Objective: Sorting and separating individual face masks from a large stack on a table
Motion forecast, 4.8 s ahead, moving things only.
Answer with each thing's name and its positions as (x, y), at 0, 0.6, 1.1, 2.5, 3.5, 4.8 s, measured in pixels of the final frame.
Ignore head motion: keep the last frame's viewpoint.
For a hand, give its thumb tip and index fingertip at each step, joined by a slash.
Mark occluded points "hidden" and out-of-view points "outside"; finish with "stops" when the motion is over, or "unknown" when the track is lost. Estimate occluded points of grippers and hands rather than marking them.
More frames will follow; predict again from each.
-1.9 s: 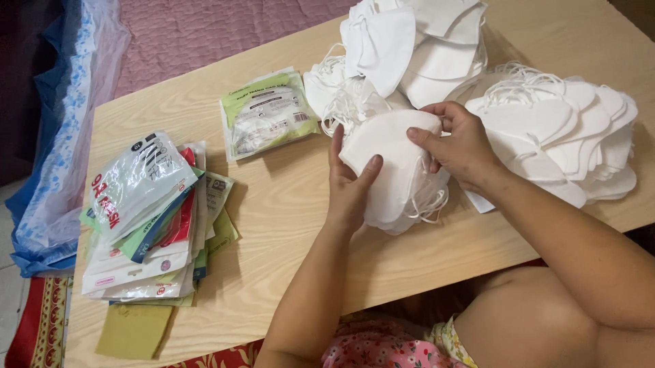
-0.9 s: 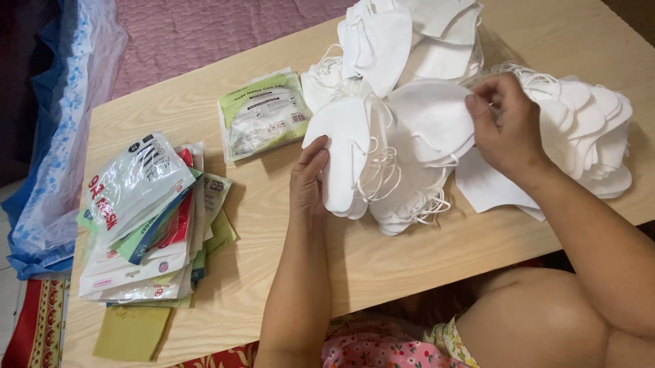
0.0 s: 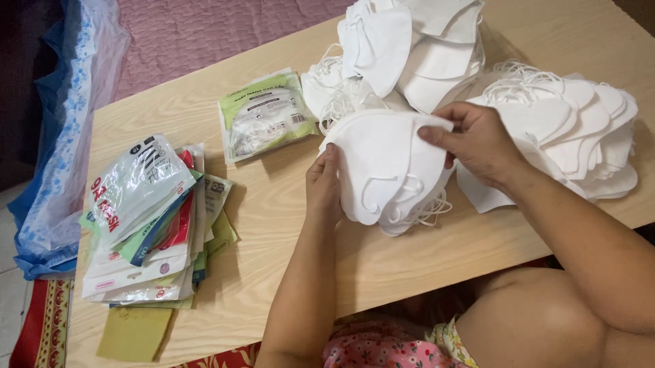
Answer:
bunch of white face masks: (366, 169) (374, 172) (350, 161) (371, 166) (333, 160) (408, 178)
white folded face mask: (409, 169) (384, 166) hidden hidden hidden hidden
white folded face mask: hidden hidden (409, 184) (473, 104) hidden hidden
left hand: (331, 147)/(344, 144) (327, 143)/(339, 133) (326, 155)/(325, 141) (338, 147)/(347, 150) (309, 143)/(322, 138) (377, 154)/(380, 157)
right hand: (422, 132)/(425, 126) (414, 120)/(418, 126) (412, 160)/(418, 135) (530, 43)/(535, 65) (422, 159)/(425, 144) (428, 141)/(437, 117)

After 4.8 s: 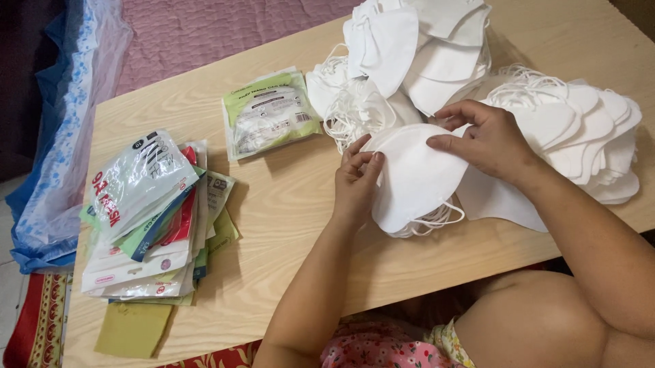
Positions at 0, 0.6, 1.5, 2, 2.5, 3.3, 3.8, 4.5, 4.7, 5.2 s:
bunch of white face masks: (411, 179) (407, 186) (396, 185) (373, 182) (386, 178) (341, 186) (336, 182) (318, 177) (327, 178) (335, 180)
white folded face mask: hidden hidden hidden hidden hidden (405, 182) (412, 163) hidden hidden hidden
white folded face mask: hidden hidden hidden hidden hidden hidden hidden (400, 183) (400, 183) (404, 154)
left hand: (381, 155)/(383, 157) (372, 154)/(376, 155) (352, 150)/(359, 159) (328, 149)/(339, 160) (346, 147)/(338, 125) (315, 171)/(316, 163) (309, 170)/(311, 161) (294, 165)/(289, 152) (305, 168)/(303, 156) (309, 171)/(311, 161)
right hand: (433, 142)/(441, 118) (428, 152)/(427, 135) (423, 164)/(417, 138) (462, 112)/(475, 107) (418, 139)/(423, 136) (425, 166)/(424, 136) (448, 129)/(445, 114) (414, 163)/(429, 133) (424, 162)/(430, 140) (450, 103)/(447, 100)

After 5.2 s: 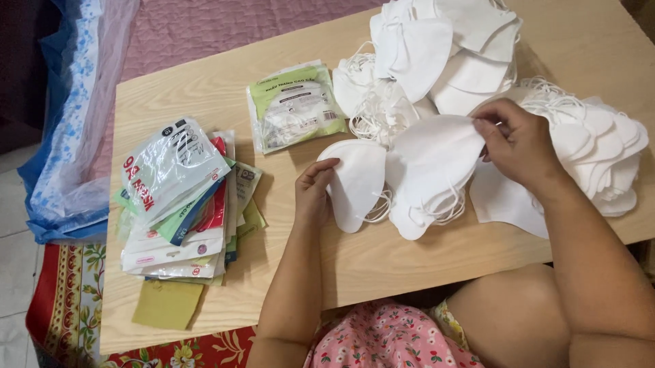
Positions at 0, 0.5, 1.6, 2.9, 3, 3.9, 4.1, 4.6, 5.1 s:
bunch of white face masks: (356, 182) (367, 203) (363, 179) (363, 188) (351, 176) (354, 187) (350, 206) (354, 204) (362, 195)
white folded face mask: (430, 169) (384, 162) hidden hidden hidden hidden hidden hidden hidden
white folded face mask: hidden hidden hidden hidden (418, 191) (429, 185) (378, 205) (356, 212) (368, 200)
left hand: (332, 172)/(334, 163) (347, 168)/(352, 166) (341, 173)/(340, 163) (349, 171)/(345, 166) (323, 164)/(322, 163) (332, 177)/(332, 168) (329, 169)/(343, 169) (341, 168)/(335, 175) (329, 160)/(339, 173)
right hand: (477, 124)/(475, 120) (422, 133)/(424, 129) (432, 183)/(439, 150) (406, 156)/(404, 147) (426, 139)/(427, 132) (465, 137)/(472, 126) (411, 159)/(416, 150) (390, 181)/(394, 178) (407, 156)/(410, 151)

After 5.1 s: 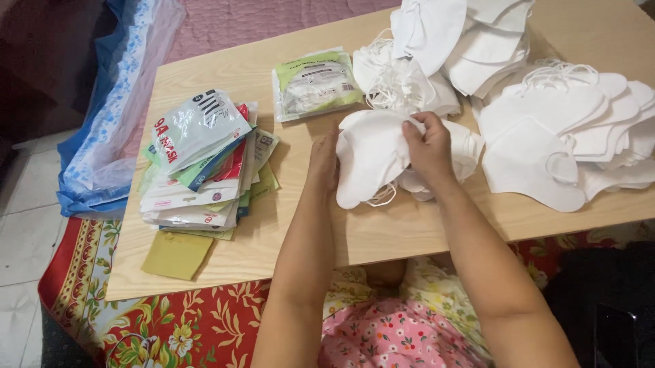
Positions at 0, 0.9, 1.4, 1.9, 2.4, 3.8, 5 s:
bunch of white face masks: (368, 158) (364, 161) (363, 175) (366, 162) (365, 161) (365, 155) (371, 159)
white folded face mask: hidden (424, 156) (391, 137) hidden hidden hidden hidden
white folded face mask: hidden hidden hidden (423, 162) (438, 138) hidden hidden
left hand: (339, 120)/(348, 137) (348, 145)/(347, 137) (344, 135)/(356, 138) (348, 146)/(339, 119) (345, 135)/(350, 136) (344, 137)/(343, 135) (352, 137)/(348, 135)
right hand: (412, 122)/(415, 120) (447, 135)/(455, 132) (418, 133)/(427, 123) (438, 146)/(451, 130) (460, 113)/(468, 111) (447, 148)/(448, 138) (431, 131)/(440, 128)

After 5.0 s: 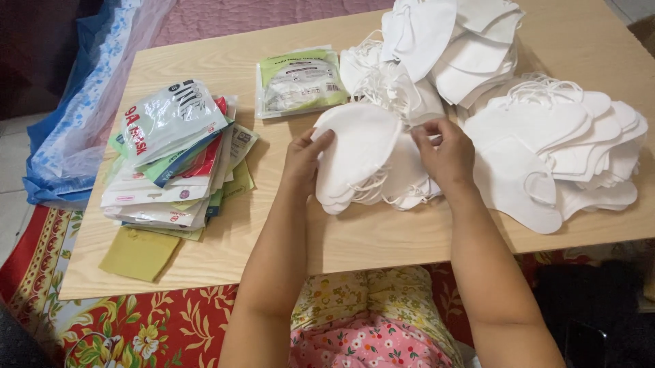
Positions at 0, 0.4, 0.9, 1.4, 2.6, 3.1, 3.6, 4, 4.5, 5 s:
bunch of white face masks: (354, 155) (341, 148) (360, 170) (349, 150) (362, 172) (347, 148) (350, 152) (404, 176) (395, 164) (392, 144)
white folded face mask: hidden (401, 161) (375, 163) hidden hidden hidden hidden hidden hidden hidden
white folded face mask: hidden hidden hidden hidden hidden (408, 171) (451, 132) (440, 136) (419, 142) (444, 143)
left hand: (335, 132)/(332, 129) (319, 127)/(318, 128) (353, 134)/(350, 135) (329, 130)/(325, 126) (351, 135)/(356, 133) (325, 126)/(323, 125) (327, 130)/(326, 127) (402, 134)/(397, 134) (374, 120)/(382, 121) (375, 121)/(380, 131)
right hand: (416, 130)/(426, 128) (417, 145)/(428, 136) (402, 132)/(411, 127) (412, 156)/(433, 132) (384, 148)/(398, 127) (409, 158)/(440, 118) (483, 113)/(495, 106) (464, 106)/(479, 90) (445, 109)/(452, 105) (461, 103)/(470, 108)

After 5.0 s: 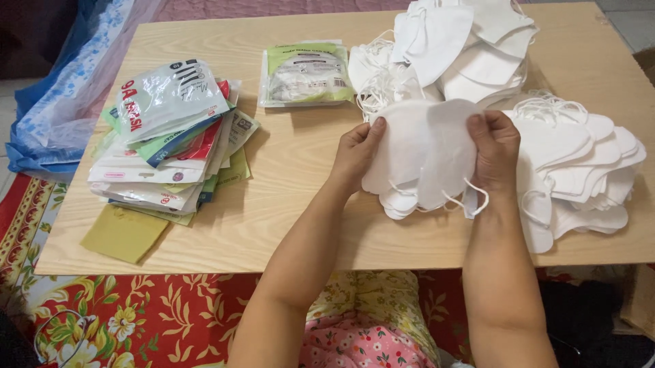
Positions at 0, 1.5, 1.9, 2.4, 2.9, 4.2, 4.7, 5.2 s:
bunch of white face masks: (394, 148) (361, 137) (382, 167) (364, 136) (356, 132) (362, 133) (383, 163) (365, 127)
white folded face mask: hidden (422, 156) (403, 157) hidden hidden hidden hidden hidden
white folded face mask: hidden hidden hidden (407, 170) (456, 122) hidden hidden hidden
white folded face mask: hidden hidden hidden hidden (405, 187) (412, 165) (413, 147) hidden
left hand: (379, 123)/(383, 134) (338, 123)/(346, 106) (380, 125)/(382, 119) (335, 117)/(337, 98) (327, 119)/(333, 102) (334, 118)/(335, 101) (391, 136)/(382, 119) (333, 120)/(337, 96)
right hand: (469, 114)/(477, 120) (463, 123)/(469, 122) (443, 120)/(453, 120) (422, 152)/(436, 139) (493, 113)/(498, 118) (432, 141)/(446, 136) (452, 116)/(462, 119) (419, 160)/(435, 146)

